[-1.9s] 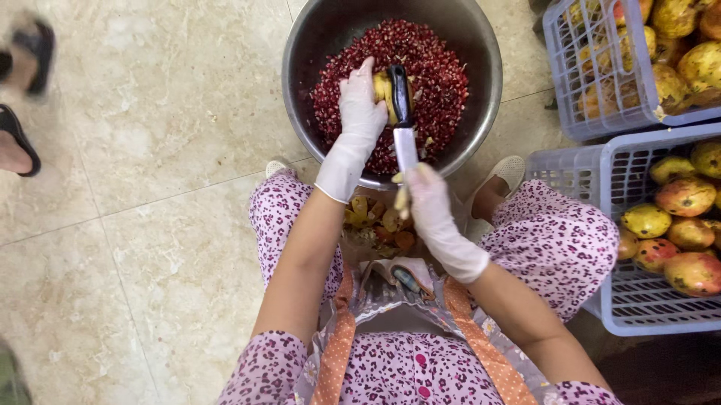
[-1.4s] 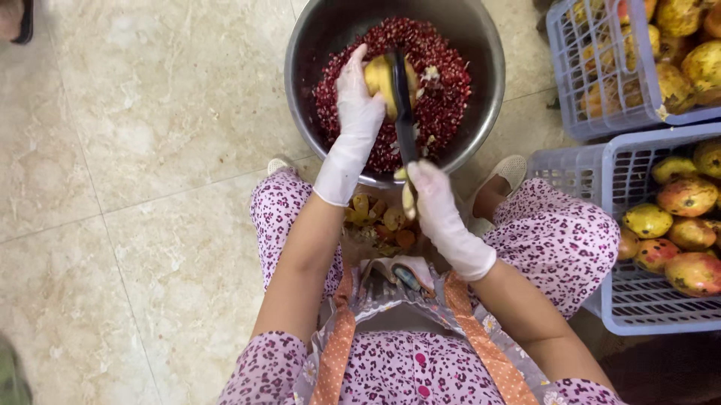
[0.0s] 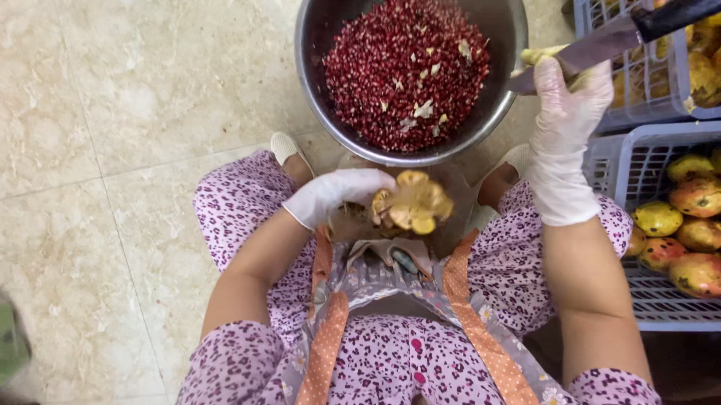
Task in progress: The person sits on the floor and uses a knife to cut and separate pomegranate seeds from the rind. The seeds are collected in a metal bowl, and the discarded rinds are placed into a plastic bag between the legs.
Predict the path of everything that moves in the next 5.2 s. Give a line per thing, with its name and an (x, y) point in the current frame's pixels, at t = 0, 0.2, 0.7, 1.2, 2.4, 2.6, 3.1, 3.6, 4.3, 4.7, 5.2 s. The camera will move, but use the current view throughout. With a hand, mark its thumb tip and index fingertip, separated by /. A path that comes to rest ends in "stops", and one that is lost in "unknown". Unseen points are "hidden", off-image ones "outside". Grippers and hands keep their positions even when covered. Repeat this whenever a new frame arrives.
black-handled knife: (633, 30) (613, 68) (475, 127) (482, 100) (585, 85) (562, 97) (540, 117) (497, 108) (506, 108) (493, 115) (452, 102)
yellow pomegranate rind: (413, 202) (407, 144) (410, 64) (417, 69) (414, 207) hidden hidden hidden hidden hidden hidden
bits of pale pomegranate pith: hidden hidden hidden hidden hidden hidden hidden (383, 91) (387, 103) (411, 97) (416, 108)
left hand: (400, 192)/(406, 197) (395, 144)/(412, 150) (390, 77)/(399, 52) (393, 63)/(408, 31) (407, 193)/(420, 191) (391, 201)/(387, 191) (428, 115)/(434, 92) (384, 80)/(396, 72) (385, 117)/(383, 100) (405, 95)/(410, 95) (417, 99)/(426, 95)
right hand: (540, 57)/(551, 54) (526, 82)/(526, 75) (413, 116)/(415, 108) (418, 104)/(420, 95) (519, 55)/(513, 50) (521, 61)/(524, 33) (563, 39)/(540, 31) (505, 103)/(529, 28) (494, 102)/(512, 34) (460, 98)/(465, 77) (422, 110)/(430, 99)

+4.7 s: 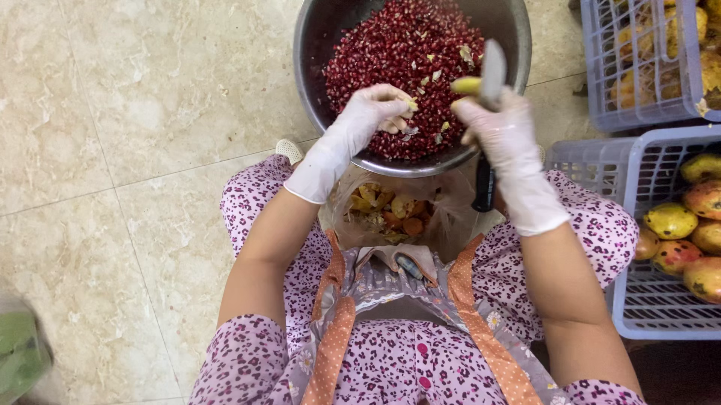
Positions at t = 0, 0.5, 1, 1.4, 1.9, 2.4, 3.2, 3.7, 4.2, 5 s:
black-handled knife: (489, 126) (447, 113) (459, 125) (454, 123) (469, 121) (494, 118) (536, 106) (545, 98) (452, 107) (450, 116)
bits of pale pomegranate pith: (409, 108) (413, 119) (420, 118) (416, 117) (417, 131) (406, 150) (436, 87) (453, 51) (414, 92) (419, 106)
left hand: (403, 106)/(407, 106) (415, 110)/(423, 105) (418, 115)/(425, 104) (418, 113)/(424, 98) (416, 126)/(428, 117) (407, 168)/(413, 163) (435, 86)/(436, 76) (460, 67)/(462, 43) (413, 83)/(414, 70) (429, 114)/(421, 104)
right hand: (456, 109)/(461, 89) (418, 120)/(426, 110) (431, 113)/(434, 106) (418, 121)/(423, 106) (441, 112)/(445, 97) (470, 102)/(477, 79) (514, 81)/(517, 64) (534, 66)/(526, 60) (425, 97)/(429, 86) (427, 98)/(427, 97)

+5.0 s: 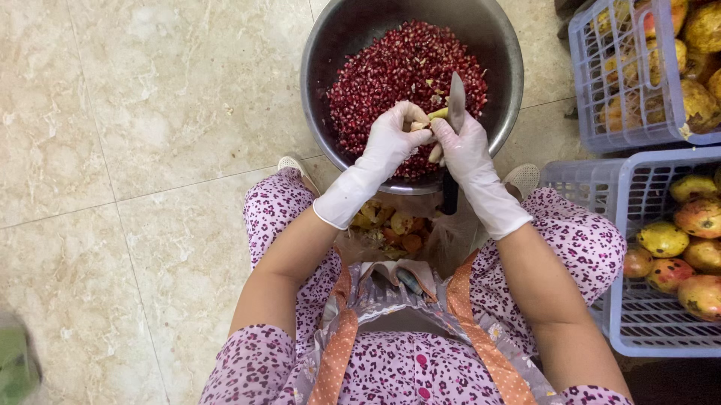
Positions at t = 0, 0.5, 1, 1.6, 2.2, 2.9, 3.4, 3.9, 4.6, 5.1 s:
black-handled knife: (454, 135) (460, 136) (465, 131) (470, 131) (464, 133) (469, 130) (467, 130) (467, 130) (462, 130) (462, 136)
left hand: (433, 133)/(426, 124) (438, 131)/(435, 120) (430, 122)/(437, 120) (430, 118)/(425, 109) (436, 127)/(435, 117) (438, 131)/(437, 119) (430, 123)/(435, 118) (433, 131)/(440, 123) (435, 131)/(436, 119) (431, 134)/(430, 111)
right hand: (432, 118)/(432, 117) (448, 105)/(441, 128) (437, 115)/(443, 120) (446, 111)/(445, 114) (444, 116)/(440, 117) (443, 121)/(446, 109) (436, 124)/(445, 111) (440, 116)/(440, 116) (439, 124)/(439, 116) (434, 124)/(440, 119)

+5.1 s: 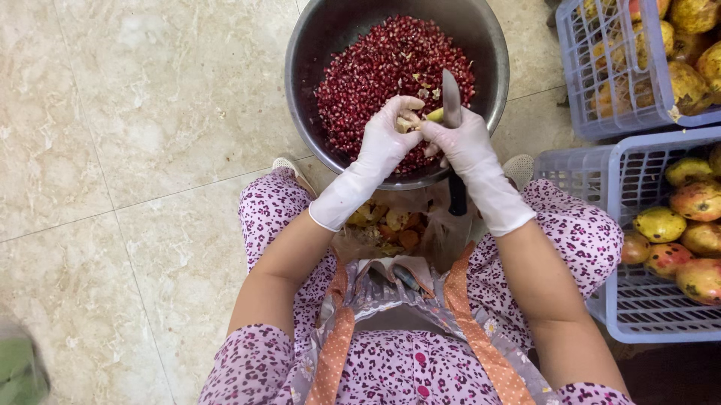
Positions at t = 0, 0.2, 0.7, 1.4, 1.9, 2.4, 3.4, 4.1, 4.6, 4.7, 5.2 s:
black-handled knife: (454, 133) (454, 133) (455, 135) (469, 122) (448, 128) (429, 135) (423, 140) (441, 126) (435, 164) (413, 195) (485, 135)
bits of pale pomegranate pith: (412, 124) (414, 126) (414, 126) (414, 128) (413, 134) (412, 139) (410, 145) (401, 144) (401, 198) hidden hidden
left hand: (424, 133)/(422, 109) (424, 132)/(422, 108) (425, 132)/(422, 107) (410, 124)/(425, 110) (413, 125)/(427, 119) (411, 126)/(422, 119) (413, 123)/(420, 129) (412, 121)/(419, 120) (396, 204)/(409, 204) (390, 225)/(403, 210) (392, 106)/(391, 96)
right hand: (426, 123)/(432, 117) (427, 126)/(427, 119) (432, 125)/(432, 118) (438, 113)/(444, 107) (421, 130)/(423, 122) (415, 135)/(424, 125) (413, 137)/(425, 132) (418, 129)/(430, 125) (409, 188)/(407, 180) (404, 204)/(401, 192) (456, 117)/(451, 113)

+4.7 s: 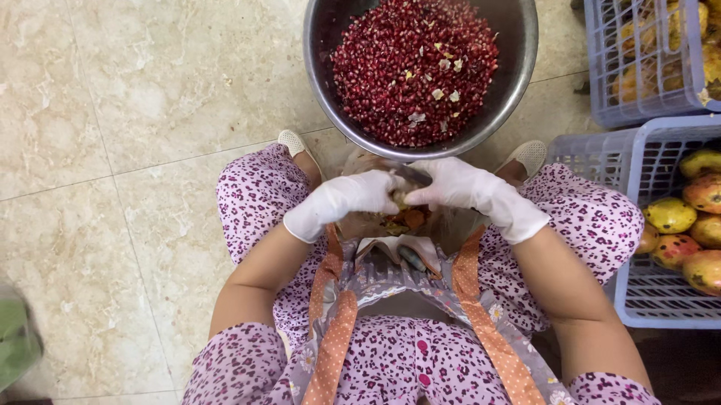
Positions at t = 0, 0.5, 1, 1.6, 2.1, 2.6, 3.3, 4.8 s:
black-handled knife: (422, 180) (503, 120) (522, 113) (527, 113) (524, 113) (520, 112) (494, 116) (533, 107)
bits of pale pomegranate pith: hidden hidden (378, 93) (385, 98) (394, 100) (404, 102) (417, 135) hidden
left hand: (395, 210)/(410, 195) (404, 86)/(404, 74) (381, 73)/(381, 74) (391, 84)/(391, 84) (433, 110)/(430, 93) (410, 89)/(418, 81) (428, 129)/(435, 126) (434, 62)/(440, 62)
right hand: (413, 189)/(409, 177) (474, 99)/(468, 94) (498, 88)/(489, 85) (500, 89)/(490, 84) (497, 89)/(488, 84) (493, 90)/(484, 86) (472, 104)/(478, 82) (512, 83)/(505, 76)

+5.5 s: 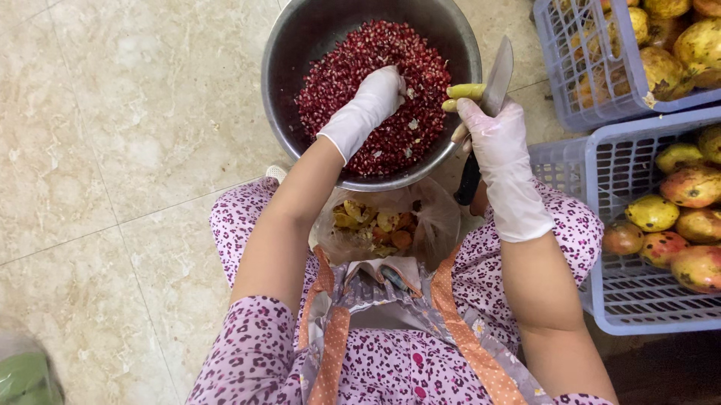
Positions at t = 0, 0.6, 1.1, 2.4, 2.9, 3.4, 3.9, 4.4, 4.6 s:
black-handled knife: (487, 118) (492, 112) (470, 122) (438, 122) (470, 120) (504, 112) stops
bits of pale pomegranate pith: hidden hidden (402, 93) (385, 133) (378, 221) hidden hidden hidden hidden
left hand: (398, 95)/(402, 91) (403, 90)/(409, 88) (405, 89)/(407, 92) (383, 118)/(390, 125) (378, 230)/(394, 219) (419, 126)/(417, 112) (407, 105)/(409, 103) (407, 115)/(414, 110) (413, 139)/(419, 136)
right hand: (463, 99)/(456, 94) (467, 95)/(460, 89) (438, 107)/(439, 92) (407, 131)/(412, 111) (440, 109)/(448, 83) (475, 92)/(478, 75) stops

